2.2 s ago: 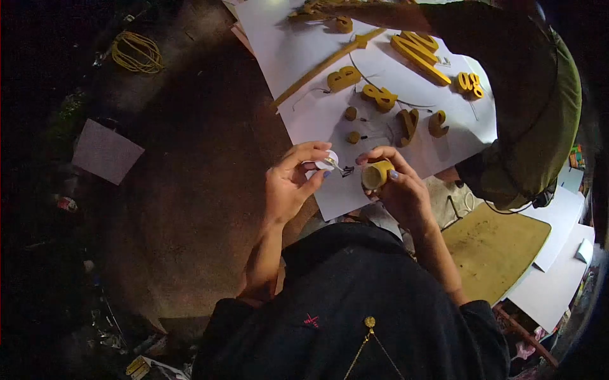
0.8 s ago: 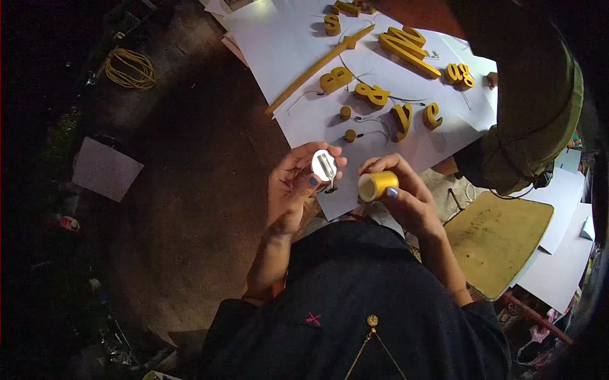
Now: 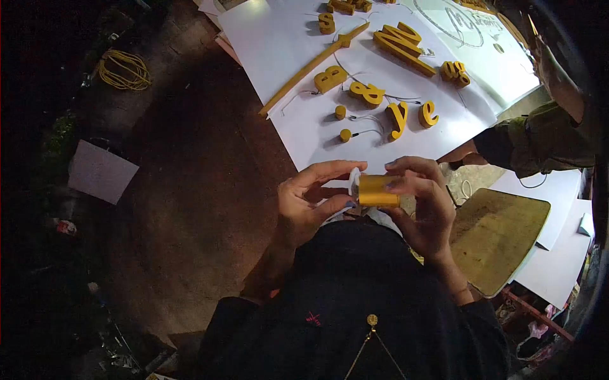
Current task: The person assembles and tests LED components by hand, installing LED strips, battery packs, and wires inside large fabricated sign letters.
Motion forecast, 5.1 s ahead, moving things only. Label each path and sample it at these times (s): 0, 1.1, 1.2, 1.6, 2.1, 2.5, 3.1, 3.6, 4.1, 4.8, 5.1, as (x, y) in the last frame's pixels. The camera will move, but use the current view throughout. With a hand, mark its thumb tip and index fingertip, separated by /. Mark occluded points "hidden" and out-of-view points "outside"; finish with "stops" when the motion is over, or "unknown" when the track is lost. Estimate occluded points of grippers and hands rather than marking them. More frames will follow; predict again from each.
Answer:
yellow cylindrical sign dot shell: (379, 191) (366, 197) (364, 198) (360, 200) (352, 194) (366, 198) (364, 197) (369, 198) stops
white LED disc with wires: (354, 184) (349, 193) (347, 193) (342, 197) (329, 200) (347, 210) (352, 216) (357, 215) (350, 200) stops
left hand: (350, 200)/(350, 163) (347, 207)/(352, 175) (346, 207)/(352, 177) (340, 207)/(348, 181) (319, 198)/(348, 178) (336, 197)/(369, 187) (332, 205)/(362, 192) (348, 212)/(359, 185) (360, 211)/(350, 189) stops
right hand: (381, 206)/(390, 181) (374, 213)/(371, 197) (376, 213)/(374, 195) (365, 217)/(370, 184) (364, 228)/(382, 162) (369, 223)/(361, 176) (374, 212)/(361, 177) (378, 213)/(371, 176) (388, 221)/(384, 176) (371, 224)/(374, 181) (370, 221)/(376, 178)

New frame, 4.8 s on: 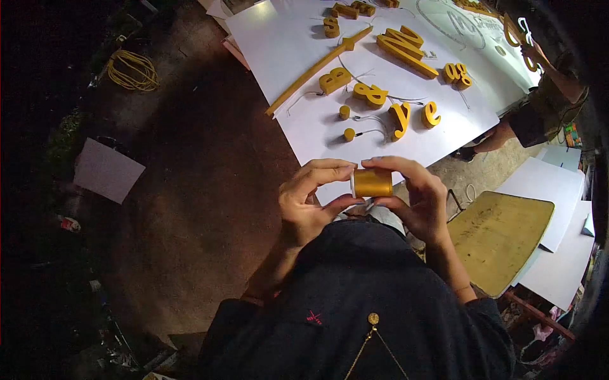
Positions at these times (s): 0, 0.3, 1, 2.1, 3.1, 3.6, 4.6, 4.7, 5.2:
yellow cylindrical sign dot shell: (373, 182) (370, 181) (365, 176) (350, 198) (428, 183) (450, 169) (428, 189) (439, 188) (459, 176)
white LED disc with wires: (353, 183) (351, 181) (345, 178) hidden (410, 173) (428, 157) (429, 165) (439, 165) hidden
left hand: (360, 201)/(349, 173) (359, 197)/(350, 170) (353, 195)/(347, 162) (327, 191)/(368, 184) (414, 204)/(413, 154) (435, 187)/(431, 147) (419, 171)/(434, 153) (430, 175)/(446, 149) (448, 194)/(447, 154)
right hand: (372, 206)/(375, 163) (371, 203)/(377, 161) (374, 194)/(374, 156) (402, 193)/(374, 148) (436, 214)/(448, 162) (456, 179)/(473, 149) (493, 174)/(468, 119) (479, 177)/(449, 131) (482, 176)/(452, 157)

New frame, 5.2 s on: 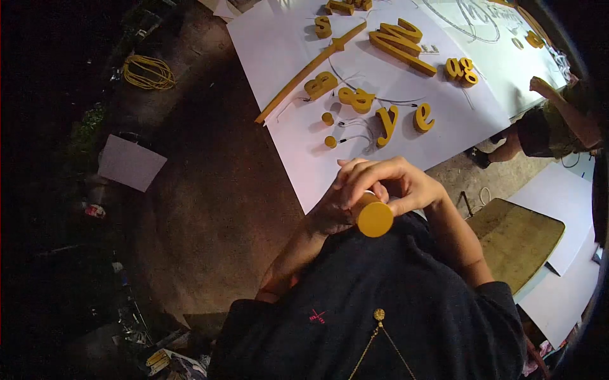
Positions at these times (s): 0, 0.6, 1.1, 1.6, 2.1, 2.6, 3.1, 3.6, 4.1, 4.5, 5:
yellow cylindrical sign dot shell: (373, 216) (377, 191) (367, 183) (366, 201) (364, 244) (375, 234) (373, 211) (373, 194) (364, 185) (356, 180) (326, 164)
white LED disc with wires: hidden hidden hidden hidden (362, 218) (363, 213) (351, 208) (351, 196) (354, 169) hidden hidden
left hand: (368, 230)/(378, 184) (358, 203)/(372, 171) (342, 190)/(369, 175) (344, 200)/(375, 181) (358, 233)/(395, 206) (349, 231)/(379, 201) (360, 230)/(359, 190) (361, 215)/(353, 177) (368, 217)/(335, 150) (352, 195)/(343, 156) (326, 161)/(328, 164)
right hand: (389, 224)/(352, 199) (383, 203)/(357, 179) (371, 202)/(351, 169) (365, 222)/(349, 189) (373, 243)/(354, 219) (373, 241)/(359, 213) (415, 237)/(363, 154) (406, 197)/(339, 170) (356, 207)/(368, 145) (346, 195)/(368, 149) (352, 199)/(365, 156)

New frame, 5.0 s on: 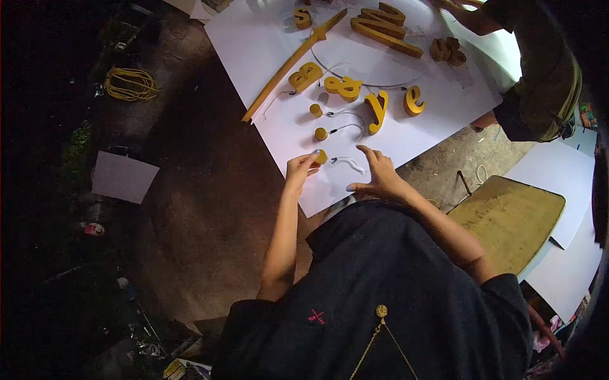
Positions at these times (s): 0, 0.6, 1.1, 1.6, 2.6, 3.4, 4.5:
left hand: (318, 154)/(321, 157) (312, 147)/(312, 147) (313, 146)/(312, 151) (313, 145)/(311, 145) (292, 230)/(289, 234) (158, 354)/(133, 346) (116, 315)/(106, 313)
right hand: (349, 191)/(358, 145) (381, 188)/(387, 163) (384, 187)/(391, 167) (386, 184)/(391, 166) (444, 230)/(443, 232) (429, 188)/(431, 184) (376, 233)/(384, 237)

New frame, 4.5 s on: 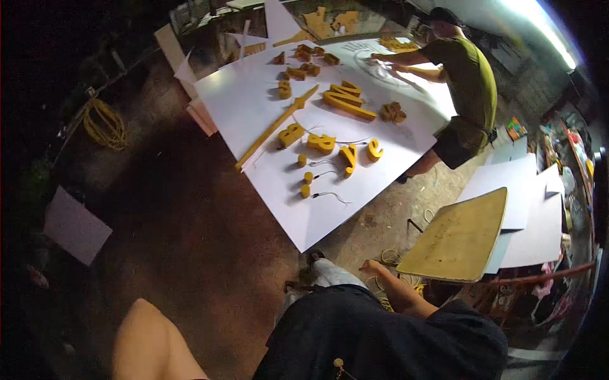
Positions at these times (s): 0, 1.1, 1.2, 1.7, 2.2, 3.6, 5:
left hand: (80, 339)/(64, 332) (267, 283)/(265, 285) (260, 277)/(258, 279) (205, 318)/(204, 320) (185, 271)/(190, 275) (138, 126)/(138, 129) (172, 79)/(173, 83)
right hand: (357, 269)/(365, 272) (354, 250)/(363, 251) (349, 251)/(357, 252) (294, 272)/(300, 272) (273, 268)/(277, 270) (198, 134)/(200, 140) (192, 74)/(194, 78)

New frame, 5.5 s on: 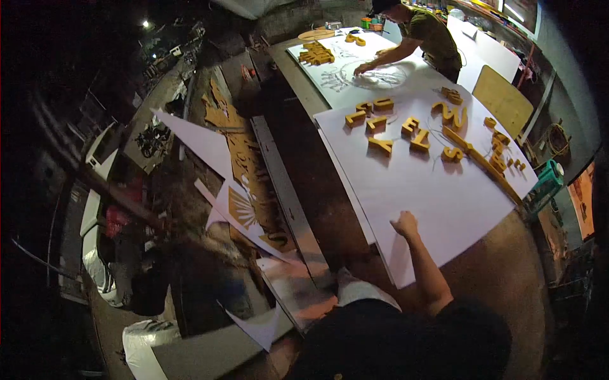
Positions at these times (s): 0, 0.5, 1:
left hand: (283, 348)/(282, 347) (274, 261)/(271, 261) (299, 212)/(295, 215)
right hand: (389, 224)/(401, 215) (397, 217)/(414, 200) (398, 217)/(414, 202)

